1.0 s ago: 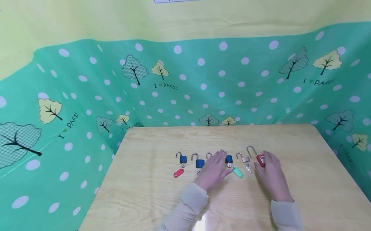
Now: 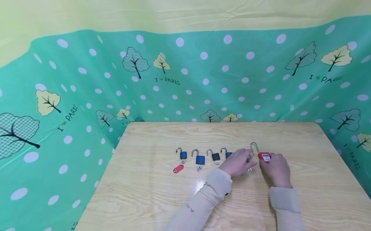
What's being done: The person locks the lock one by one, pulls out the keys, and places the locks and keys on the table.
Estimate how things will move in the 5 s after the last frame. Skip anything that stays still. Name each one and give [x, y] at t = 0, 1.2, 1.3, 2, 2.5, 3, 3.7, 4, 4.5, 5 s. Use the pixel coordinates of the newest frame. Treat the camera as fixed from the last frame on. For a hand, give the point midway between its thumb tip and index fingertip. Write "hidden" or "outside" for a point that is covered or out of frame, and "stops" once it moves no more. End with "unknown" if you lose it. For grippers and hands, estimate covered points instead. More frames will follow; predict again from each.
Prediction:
red padlock: [264, 157] [248, 156] [247, 156] [238, 152] [238, 151] [239, 151] [241, 151] [241, 147] [249, 150] [263, 147]
red padlock's keys on a ring: hidden hidden hidden hidden hidden hidden hidden [244, 157] [252, 160] [266, 157]
left hand: [255, 157] [241, 146] [241, 145] [235, 143] [234, 141] [235, 140] [238, 142] [236, 139] [244, 142] [258, 139]
right hand: [266, 160] [247, 159] [246, 158] [238, 155] [238, 154] [238, 151] [242, 151] [243, 156] [250, 159] [265, 158]

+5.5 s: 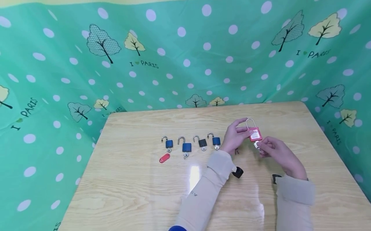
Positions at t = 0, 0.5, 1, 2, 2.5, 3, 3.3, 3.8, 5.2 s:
red padlock: [254, 134] [248, 127] [252, 138] [251, 135] stops
red padlock's keys on a ring: [257, 145] [261, 144] [259, 151] [253, 152] [255, 153] hidden hidden hidden hidden
small brass padlock: hidden hidden hidden hidden [236, 140] [235, 140] [234, 140] [233, 135] [233, 133]
small silver keys: [237, 151] [237, 151] [237, 151] [237, 151] [237, 151] [237, 151] [237, 151] [236, 144] [233, 140]
left hand: [249, 125] [241, 119] [248, 128] [244, 129] [237, 136] [234, 142] [232, 142] [233, 138] [228, 128]
right hand: [257, 147] [260, 147] [257, 151] [257, 157] [260, 158] [251, 145] [245, 146] [237, 136] [235, 135]

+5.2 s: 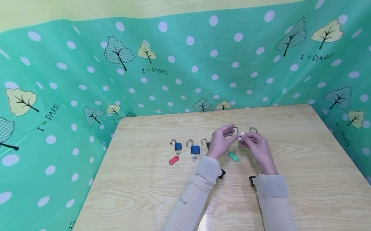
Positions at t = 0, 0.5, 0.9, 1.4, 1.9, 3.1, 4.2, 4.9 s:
right hand: [242, 136] [240, 137] [238, 139] [236, 140] [235, 140] [240, 139] [243, 138] [244, 137]

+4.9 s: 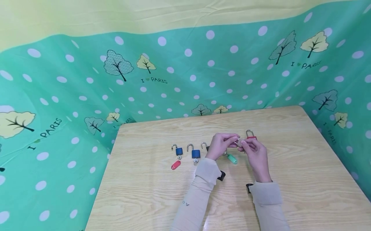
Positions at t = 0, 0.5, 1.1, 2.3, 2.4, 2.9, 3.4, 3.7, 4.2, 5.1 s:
right hand: [241, 142] [240, 142] [243, 141] [239, 144] [239, 144] [240, 150] [241, 151] [243, 150] [243, 150] [243, 156]

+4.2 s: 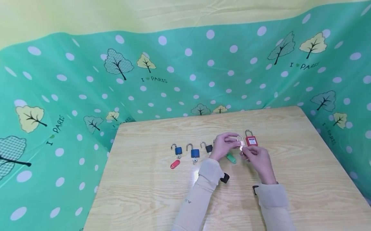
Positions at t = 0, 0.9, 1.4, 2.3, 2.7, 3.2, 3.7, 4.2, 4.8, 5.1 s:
small silver keys: [242, 151] [242, 156] [240, 155] [240, 153] [239, 152] [241, 160] hidden hidden hidden hidden
left hand: [240, 140] [238, 140] [237, 140] [238, 142] [237, 142] [228, 138] [222, 143] [223, 142] [226, 137] [227, 137]
right hand: [242, 149] [242, 156] [243, 159] [243, 157] [241, 156] [242, 155] [237, 152] [229, 153] [225, 149] [225, 148]

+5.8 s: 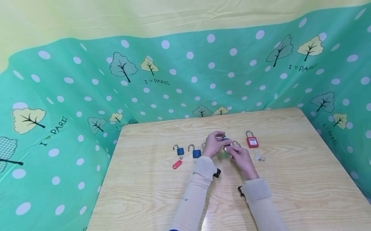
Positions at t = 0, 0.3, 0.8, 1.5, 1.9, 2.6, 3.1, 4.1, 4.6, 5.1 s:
key with green tag: [225, 153] [225, 153] [225, 153] [223, 151] [223, 150] [230, 147] [229, 147] [227, 146] [229, 152] [230, 154]

